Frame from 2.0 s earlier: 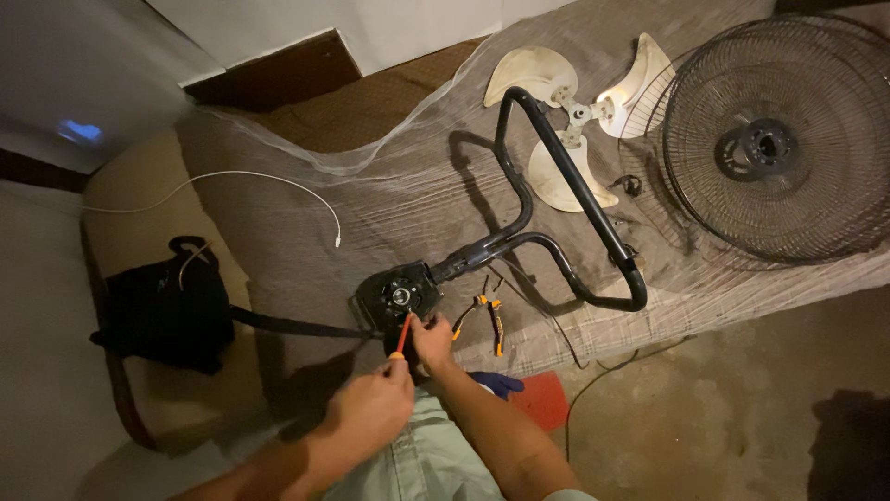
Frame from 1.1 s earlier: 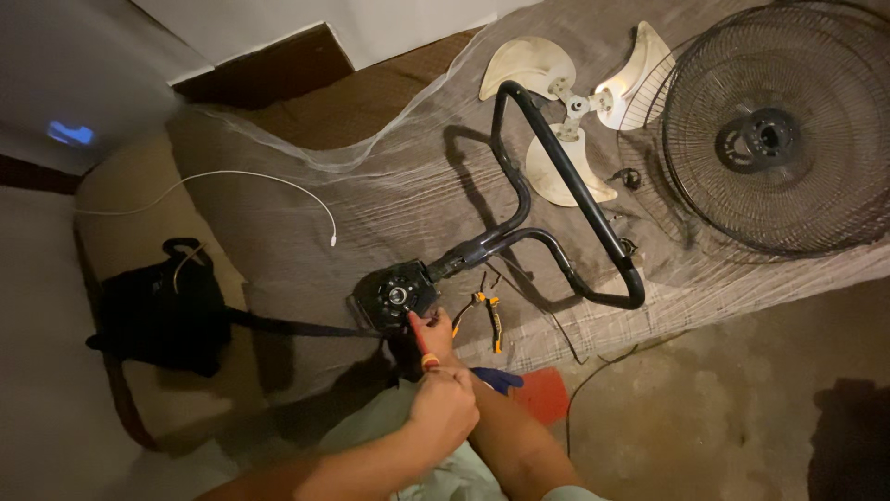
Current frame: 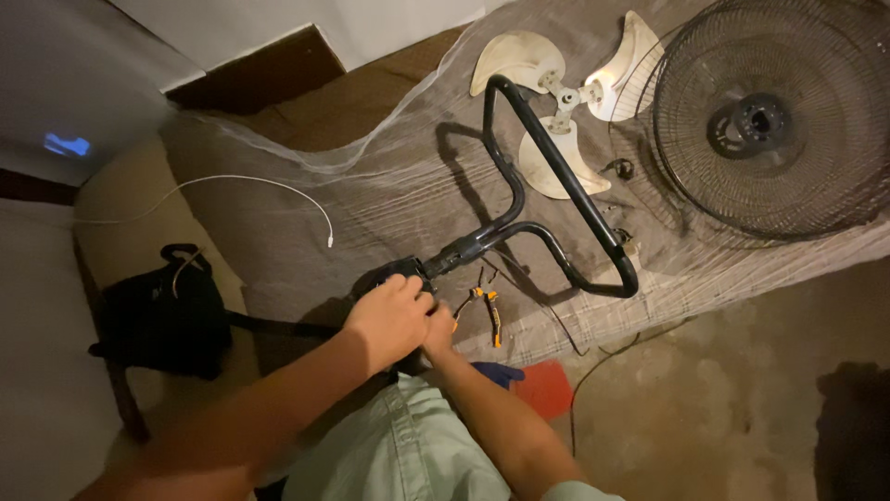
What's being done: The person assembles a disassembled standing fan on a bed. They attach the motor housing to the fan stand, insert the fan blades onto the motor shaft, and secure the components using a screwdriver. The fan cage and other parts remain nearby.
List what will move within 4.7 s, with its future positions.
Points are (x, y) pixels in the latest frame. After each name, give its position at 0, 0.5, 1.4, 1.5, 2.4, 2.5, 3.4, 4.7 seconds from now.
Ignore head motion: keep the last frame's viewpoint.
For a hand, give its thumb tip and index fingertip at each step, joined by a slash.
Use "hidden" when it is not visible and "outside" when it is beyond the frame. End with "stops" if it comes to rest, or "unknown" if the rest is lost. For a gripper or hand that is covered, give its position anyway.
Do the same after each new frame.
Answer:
left hand: (410, 329)/(410, 321) (435, 339)/(428, 305) (417, 352)/(412, 339) (408, 365)/(408, 353) (403, 331)/(393, 329) (408, 326)/(403, 323) (399, 341)/(398, 334) (405, 312)/(406, 300)
right hand: (411, 304)/(423, 297) (402, 329)/(396, 311) (406, 333)/(411, 321) (411, 330)/(418, 316) (403, 309)/(413, 321) (401, 310)/(414, 321) (404, 303)/(417, 307) (405, 305)/(419, 311)

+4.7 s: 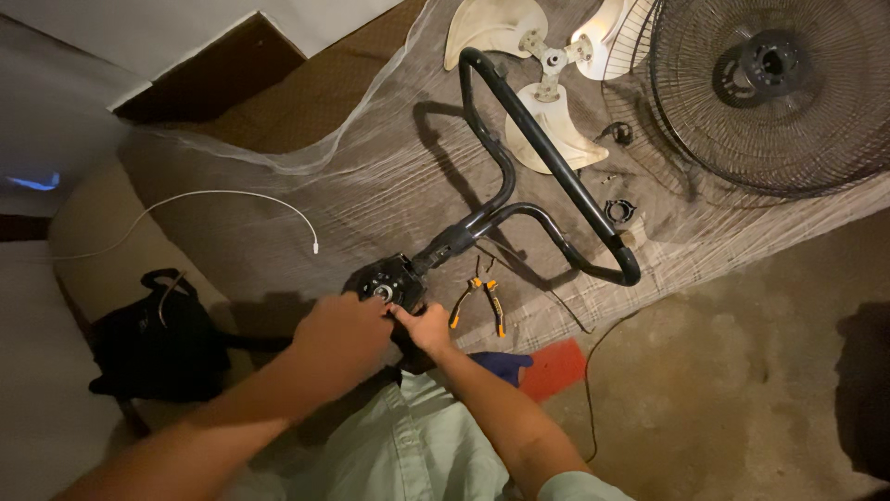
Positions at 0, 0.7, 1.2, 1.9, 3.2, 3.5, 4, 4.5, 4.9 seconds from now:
left hand: (379, 333)/(381, 319) (387, 347)/(377, 339) (402, 330)/(398, 327) (399, 342)/(384, 333) (396, 299)/(381, 302) (385, 354)/(378, 351) (404, 328)/(397, 321) (384, 327)/(377, 315) (385, 315)/(374, 297)
right hand: (393, 308)/(411, 311) (399, 308)/(413, 317) (403, 305)/(415, 313) (393, 302)/(413, 309) (393, 299)/(411, 308) (393, 300)/(414, 309) (404, 299)/(416, 303) (407, 294)/(418, 293) (404, 294)/(418, 295)

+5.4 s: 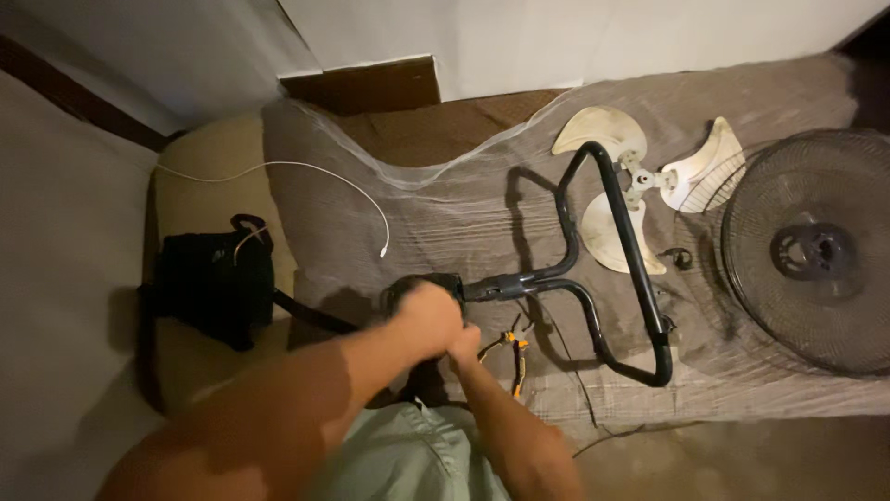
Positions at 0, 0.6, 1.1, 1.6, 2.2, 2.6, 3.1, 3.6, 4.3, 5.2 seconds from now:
left hand: (445, 343)/(438, 319) (436, 340)/(430, 329) (434, 336)/(428, 327) (441, 324)/(434, 313) (429, 338)/(424, 335) (442, 325)/(430, 319) (439, 319)/(429, 316) (449, 327)/(427, 324) (434, 319)/(422, 312) (423, 345)/(420, 337)

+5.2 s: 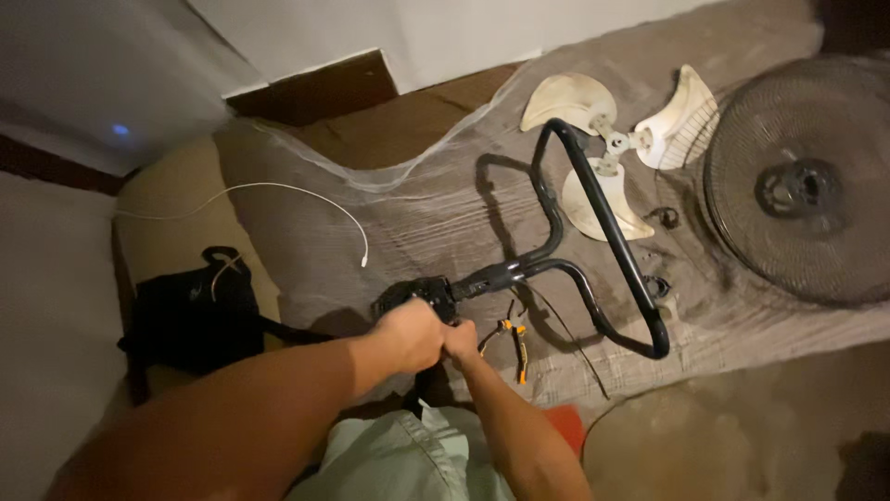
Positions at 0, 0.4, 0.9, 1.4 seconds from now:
left hand: (418, 352)/(414, 344) (428, 325)/(411, 334) (431, 341)/(425, 324) (433, 352)/(426, 342)

